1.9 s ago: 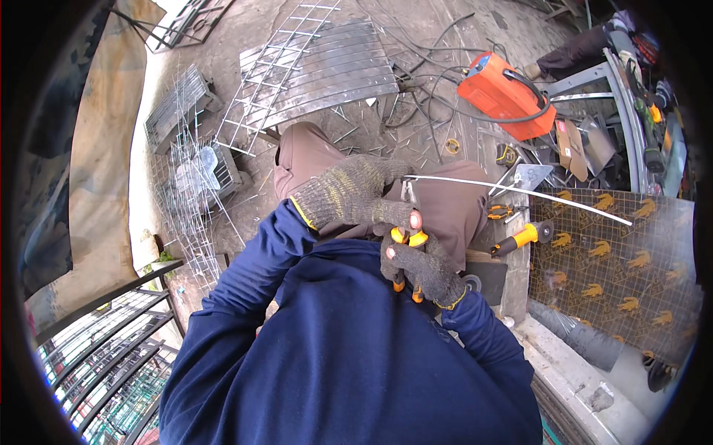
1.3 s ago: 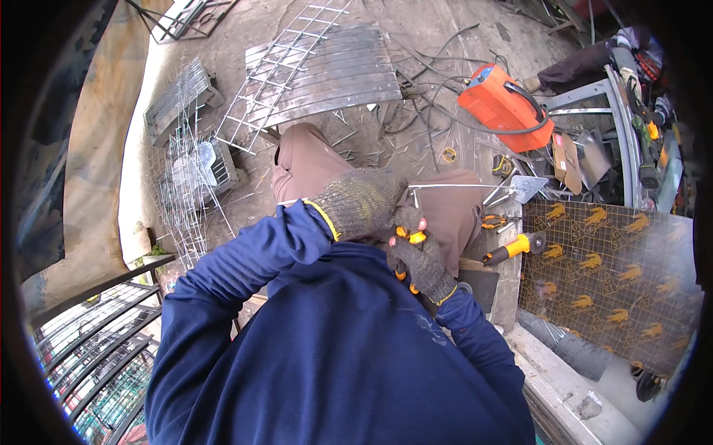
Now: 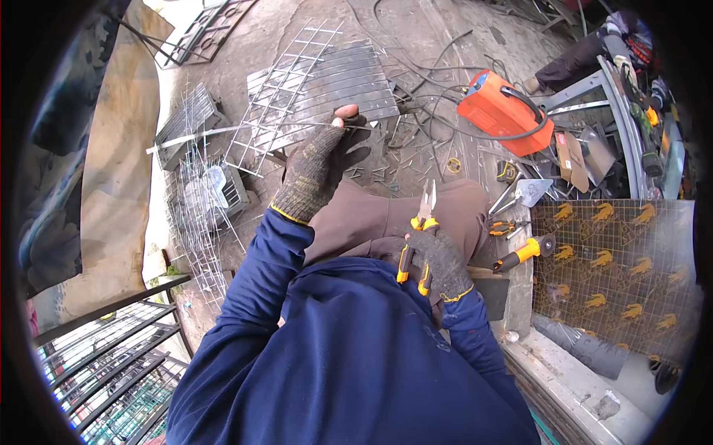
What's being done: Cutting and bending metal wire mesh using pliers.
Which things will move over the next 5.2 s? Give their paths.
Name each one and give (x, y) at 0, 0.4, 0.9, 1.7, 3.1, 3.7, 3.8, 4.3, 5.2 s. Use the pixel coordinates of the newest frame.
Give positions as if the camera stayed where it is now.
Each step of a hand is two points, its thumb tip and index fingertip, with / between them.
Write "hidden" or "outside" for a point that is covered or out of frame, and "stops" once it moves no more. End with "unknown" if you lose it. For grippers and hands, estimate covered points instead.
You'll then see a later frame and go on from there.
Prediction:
yellow-handled combination pliers: (424, 224) (396, 219) (392, 218) (403, 228) (384, 228) (381, 218) (381, 212) (400, 212) (394, 215)
thin silver metal wire: (256, 126) (350, 137) (370, 155) (453, 175) (434, 170) (431, 142) (425, 129) (388, 105) (404, 138)
left hand: (337, 125)/(354, 112) (353, 136)/(370, 119) (365, 156)/(385, 151) (396, 177)/(395, 167) (380, 181)/(382, 176) (364, 151)/(369, 151) (368, 151)/(372, 146) (351, 142)/(354, 144) (360, 166)/(362, 181)
right hand: (414, 244)/(408, 236) (388, 235)/(376, 219) (384, 237)/(361, 217) (387, 242)/(385, 238) (366, 239)/(363, 236) (371, 235)/(369, 243) (372, 225)/(371, 235) (386, 221)/(390, 208) (385, 228)/(370, 217)

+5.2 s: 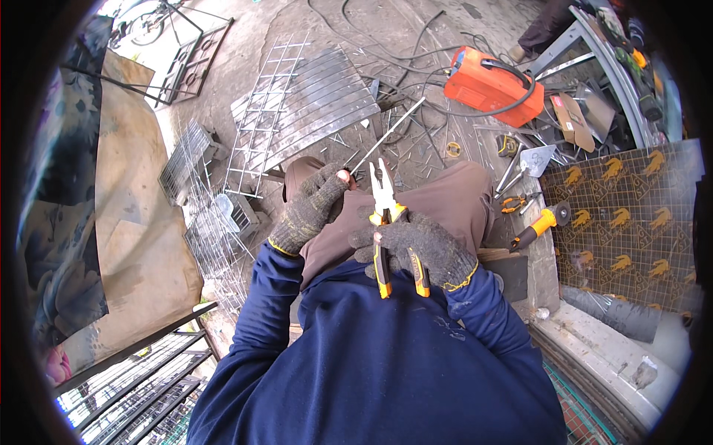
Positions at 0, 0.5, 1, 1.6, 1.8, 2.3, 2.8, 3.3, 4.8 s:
yellow-handled combination pliers: (389, 216) (393, 219) (395, 231) (416, 226) (413, 220) (412, 211) (395, 228) (396, 227) (440, 194)
thin silver metal wire: (385, 137) (395, 146) (411, 158) (402, 152) (398, 155) (383, 151) (382, 164) (376, 166) (358, 151)
left hand: (346, 174)/(353, 188) (355, 182)/(358, 187) (387, 170)/(381, 177) (386, 175)/(378, 171) (374, 168)/(379, 172) (363, 169)/(371, 185) (355, 175)/(355, 201) (351, 181)/(350, 204) (350, 166)/(362, 178)
right hand: (380, 231)/(367, 221) (383, 237)/(372, 230) (380, 246)/(381, 250) (415, 236)/(418, 217) (410, 232)/(414, 215) (405, 222)/(399, 219) (389, 246)/(376, 230) (388, 244)/(374, 235) (427, 205)/(433, 188)

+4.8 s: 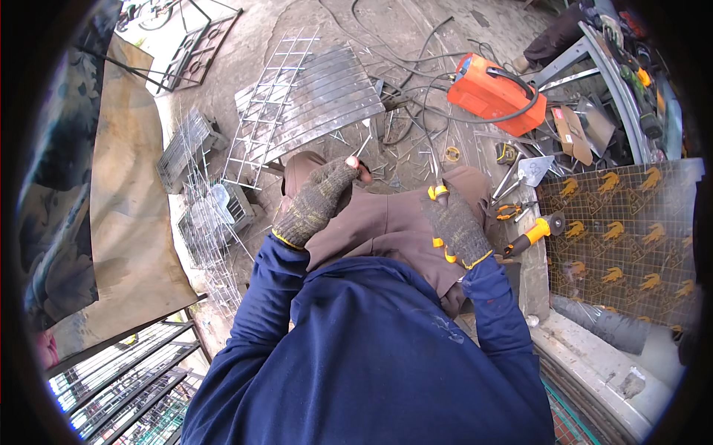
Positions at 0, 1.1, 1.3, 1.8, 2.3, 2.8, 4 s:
yellow-handled combination pliers: (439, 196) (409, 217) (417, 220) (433, 220) (413, 224) (437, 215) (504, 223)
thin silver metal wire: (362, 148) (365, 176) (376, 181) (389, 192) (384, 184) (382, 191) (358, 151)
left hand: (354, 162)/(364, 175) (346, 200)/(355, 210) (354, 202)/(362, 201) (373, 206)/(380, 214) (351, 217)/(369, 198) (364, 209)/(367, 207) (338, 163)/(344, 190)
right hand: (425, 206)/(432, 189) (396, 236)/(393, 234) (402, 234)/(401, 232) (420, 228)/(426, 217) (406, 243)/(388, 231) (428, 225)/(431, 204) (491, 239)/(488, 222)

